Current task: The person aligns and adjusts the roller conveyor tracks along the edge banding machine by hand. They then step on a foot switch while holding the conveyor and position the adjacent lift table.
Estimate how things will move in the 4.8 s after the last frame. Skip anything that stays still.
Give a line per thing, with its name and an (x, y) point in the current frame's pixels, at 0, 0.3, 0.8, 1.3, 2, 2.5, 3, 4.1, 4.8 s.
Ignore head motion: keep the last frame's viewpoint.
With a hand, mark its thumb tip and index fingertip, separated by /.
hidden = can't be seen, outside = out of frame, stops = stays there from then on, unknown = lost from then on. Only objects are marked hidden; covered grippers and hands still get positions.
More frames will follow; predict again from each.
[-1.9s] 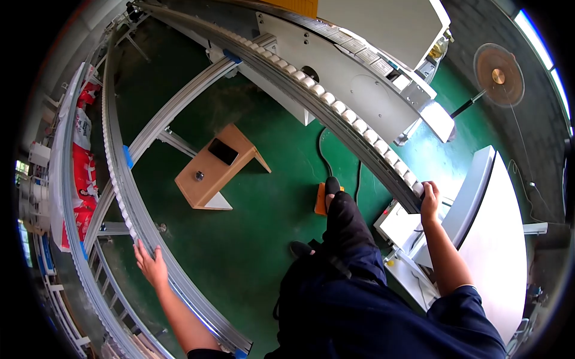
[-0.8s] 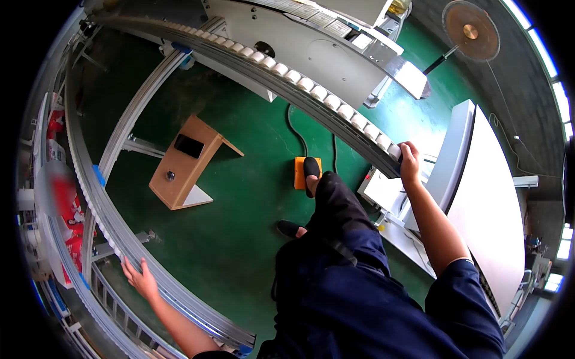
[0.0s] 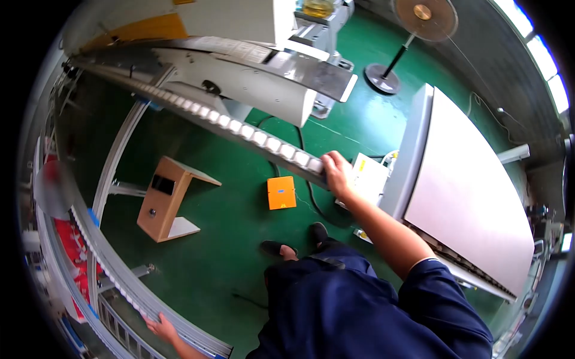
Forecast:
left hand: (157, 314)/(141, 315) (175, 332)/(165, 339) unknown
right hand: (325, 158)/(324, 161) (355, 200)/(358, 183) unknown

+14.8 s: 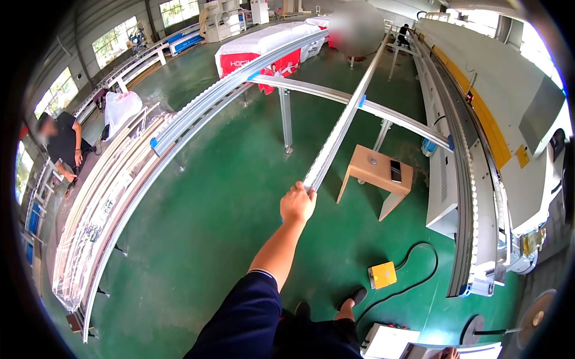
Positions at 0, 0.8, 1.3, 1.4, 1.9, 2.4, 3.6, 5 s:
left hand: (312, 190)/(300, 190) (310, 191)/(297, 190) (306, 189)/(297, 190) (306, 189)/(297, 190) (308, 189)/(297, 188) (307, 190)/(297, 188) (305, 192)/(301, 188) (302, 172)/(300, 165)

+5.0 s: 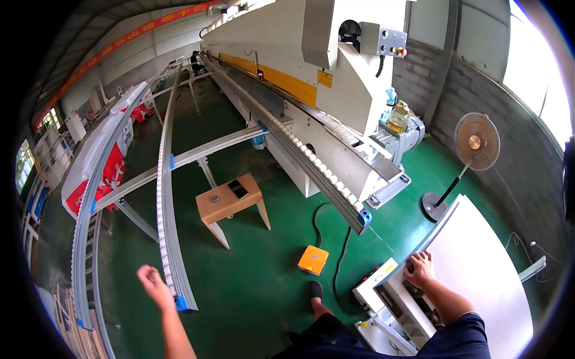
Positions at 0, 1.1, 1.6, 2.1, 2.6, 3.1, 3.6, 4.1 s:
left hand: (152, 269)/(147, 265) (218, 282)/(215, 267) (205, 270)/(202, 258) outside/(322, 358) outside unknown

